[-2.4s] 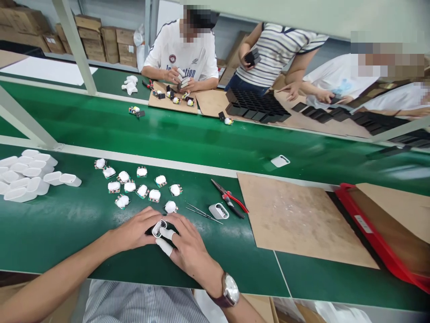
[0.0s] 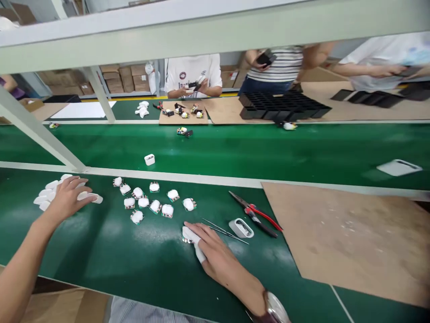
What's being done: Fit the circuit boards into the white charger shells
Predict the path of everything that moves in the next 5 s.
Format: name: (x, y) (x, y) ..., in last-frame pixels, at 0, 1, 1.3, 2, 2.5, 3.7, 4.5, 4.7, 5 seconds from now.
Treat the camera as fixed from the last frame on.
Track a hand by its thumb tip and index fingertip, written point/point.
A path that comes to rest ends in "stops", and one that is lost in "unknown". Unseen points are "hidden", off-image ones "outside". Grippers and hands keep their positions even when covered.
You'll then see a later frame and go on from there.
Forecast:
white charger shell: (83, 195) (165, 239) (162, 240) (162, 243) (162, 243) (157, 240) (168, 241) (168, 226) (157, 175)
circuit board with white cover: (188, 234) (181, 244) (177, 242) (170, 245) (169, 243) hidden hidden hidden hidden
left hand: (95, 194)/(91, 191) (170, 251)/(175, 231) (174, 255)/(171, 229) (175, 247)/(174, 232) (176, 252)/(176, 234) (171, 249)/(176, 227) (168, 245)/(168, 248) (164, 220)/(166, 220) (156, 179)/(154, 178)
right hand: (205, 250)/(184, 234) (191, 253)/(184, 237) (186, 249)/(178, 236) (182, 254)/(172, 243) (183, 254)/(173, 249) (169, 251)/(164, 238) (207, 230)/(201, 218) (198, 220)/(191, 208) (186, 214)/(185, 213)

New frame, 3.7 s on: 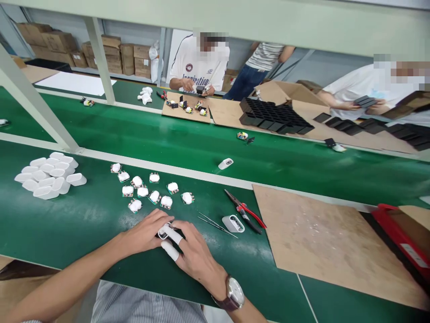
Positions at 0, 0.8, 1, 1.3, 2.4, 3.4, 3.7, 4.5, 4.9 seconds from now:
white charger shell: (165, 231) (184, 235) (189, 219) (170, 164) (269, 166) stops
white charger shell: (77, 179) (77, 179) (77, 179) (77, 179) (157, 216) (165, 226) (167, 228) (168, 228) (174, 228)
circuit board with white cover: (187, 197) (187, 197) (187, 197) (183, 201) (178, 226) (174, 229) (170, 230) hidden hidden
left hand: (169, 240)/(176, 219) (169, 236)/(168, 238) (168, 211)/(168, 212) (160, 169)/(157, 168) (154, 218)/(162, 204) (169, 234)/(173, 219) (167, 235)/(174, 222) (169, 236)/(177, 223) (166, 234)/(171, 235)
right hand: (170, 241)/(166, 229) (206, 223)/(201, 211) (200, 214)/(194, 201) (186, 207)/(185, 206) (186, 235)/(179, 222) (184, 237)/(175, 233) (176, 240)/(171, 230) (169, 237)/(166, 227) (193, 232)/(189, 220)

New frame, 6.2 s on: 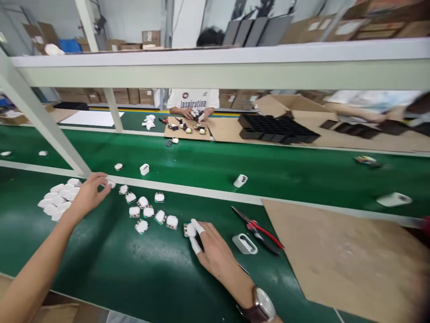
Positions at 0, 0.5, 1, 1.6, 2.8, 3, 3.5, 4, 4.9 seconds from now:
white charger shell: (107, 183) (177, 245) (174, 245) (173, 246) (158, 163) (160, 164) (165, 168) stops
white charger shell: hidden hidden hidden hidden hidden hidden hidden (67, 209) (173, 246)
circuit board with white cover: (190, 231) (193, 248) (183, 249) (178, 248) hidden hidden hidden hidden hidden
circuit board with white cover: (172, 222) (172, 222) (172, 222) (172, 222) (173, 221) (181, 231) (189, 240) (187, 246) (184, 249)
circuit board with white cover: (118, 167) (118, 167) (118, 167) (118, 167) (118, 167) (118, 167) (182, 212) (176, 214) (176, 214)
left hand: (112, 185)/(110, 188) (173, 255)/(180, 234) (172, 254)/(181, 233) (173, 259)/(180, 231) (154, 168)/(155, 169) (164, 168)/(164, 166) (182, 220)/(187, 214) (79, 209)/(73, 213) (176, 256)/(178, 232)
right hand: (199, 237)/(189, 223) (199, 253)/(195, 238) (197, 262)/(186, 254) (185, 261)/(178, 244) (184, 236)/(171, 222) (189, 240)/(182, 234) (198, 252)/(184, 237) (192, 253)/(188, 239) (191, 257)/(183, 238)

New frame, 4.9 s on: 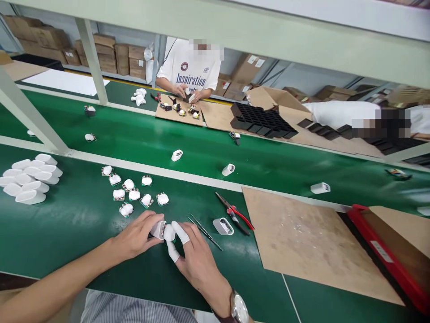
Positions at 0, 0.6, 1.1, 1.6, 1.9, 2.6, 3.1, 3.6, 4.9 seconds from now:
white charger shell: (158, 230) (158, 229) (160, 228) (161, 229) (160, 230) (159, 235) (167, 216) hidden (172, 157)
circuit board with white cover: (163, 199) (163, 199) (163, 199) (163, 199) (163, 199) (163, 199) (163, 199) (167, 212) (173, 224)
circuit board with white cover: (90, 137) (90, 137) (90, 137) (90, 137) (90, 137) (90, 137) (90, 137) (160, 147) (159, 197)
circuit board with white cover: (31, 133) (31, 133) (31, 133) (31, 133) (31, 133) (31, 133) (31, 133) (31, 133) (102, 198)
left hand: (160, 238)/(164, 216) (160, 238)/(165, 218) (160, 239)/(163, 217) (158, 240)/(162, 220) (157, 241)/(161, 219) (157, 243)/(162, 226) (158, 214)/(160, 218) (156, 152)/(158, 148) (108, 200)/(106, 186)
right hand: (176, 240)/(170, 223) (178, 241)/(168, 235) (178, 240)/(171, 239) (163, 243)/(160, 231) (163, 242)/(157, 234) (167, 238)/(165, 224) (179, 220)/(177, 205) (174, 224)/(169, 217) (175, 234)/(170, 221)

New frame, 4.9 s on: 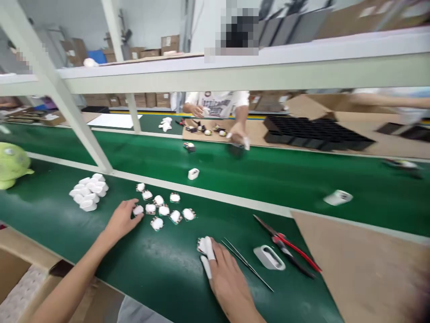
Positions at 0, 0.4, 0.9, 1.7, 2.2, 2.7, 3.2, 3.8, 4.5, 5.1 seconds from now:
white charger shell: hidden (83, 212) (196, 247) (194, 239) (185, 236) (184, 233) (183, 235) (179, 237) (197, 214) (173, 164)
circuit board with white cover: (204, 246) (202, 246) (211, 260) (207, 260) (200, 254) (196, 252) hidden hidden hidden hidden
circuit board with white cover: (189, 214) (189, 214) (189, 214) (189, 214) (189, 214) (189, 214) (189, 214) (189, 214) (194, 222) (199, 231)
left hand: (142, 214)/(140, 201) (90, 208)/(85, 209) (194, 260)/(199, 237) (193, 259)/(203, 237) (189, 260)/(202, 236) (190, 263)/(201, 238) (188, 264)/(197, 234) (186, 265)/(196, 235) (186, 221)/(188, 224) (117, 183)/(109, 184)
right hand: (207, 259)/(201, 242) (211, 257)/(203, 246) (218, 269)/(215, 252) (219, 271)/(211, 252) (214, 269)/(204, 251) (209, 265)/(199, 250) (201, 265)/(191, 257) (195, 263)/(189, 251) (218, 251)/(213, 235) (207, 237)/(197, 224)

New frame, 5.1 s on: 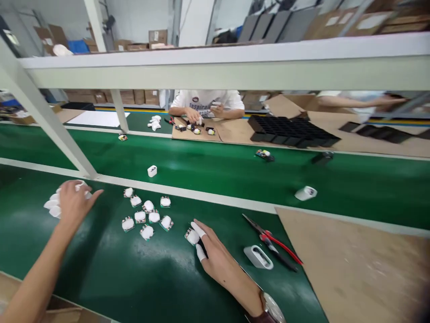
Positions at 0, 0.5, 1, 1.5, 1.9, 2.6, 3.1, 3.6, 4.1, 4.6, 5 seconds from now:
white charger shell: hidden (150, 225) (178, 256) (176, 256) (178, 252) (174, 211) (151, 171) stops
white charger shell: hidden hidden hidden hidden hidden hidden hidden (145, 216) (177, 248) (176, 250) (177, 254)
circuit board with white cover: (192, 237) (196, 241) (189, 259) (184, 258) hidden hidden hidden hidden hidden hidden hidden
circuit board with white cover: (165, 202) (165, 202) (165, 202) (165, 202) (165, 202) (166, 201) (166, 200) (189, 242) (189, 253) (185, 254) (181, 254)
left hand: (103, 189)/(94, 191) (147, 232)/(149, 233) (177, 262)/(183, 241) (178, 263)/(185, 244) (177, 263)/(180, 241) (169, 213)/(170, 217) (120, 180)/(115, 179) (144, 223)/(144, 222) (174, 256)/(178, 235) (173, 257)/(181, 238) (175, 261)/(182, 241)
right hand: (200, 243)/(190, 229) (203, 250)/(194, 238) (202, 275)/(190, 260) (199, 272)/(195, 278) (185, 267)/(181, 253) (208, 253)/(199, 236) (172, 206)/(170, 207) (193, 247)/(187, 239) (198, 260)/(191, 245) (203, 269)/(195, 271) (197, 266)/(189, 264)

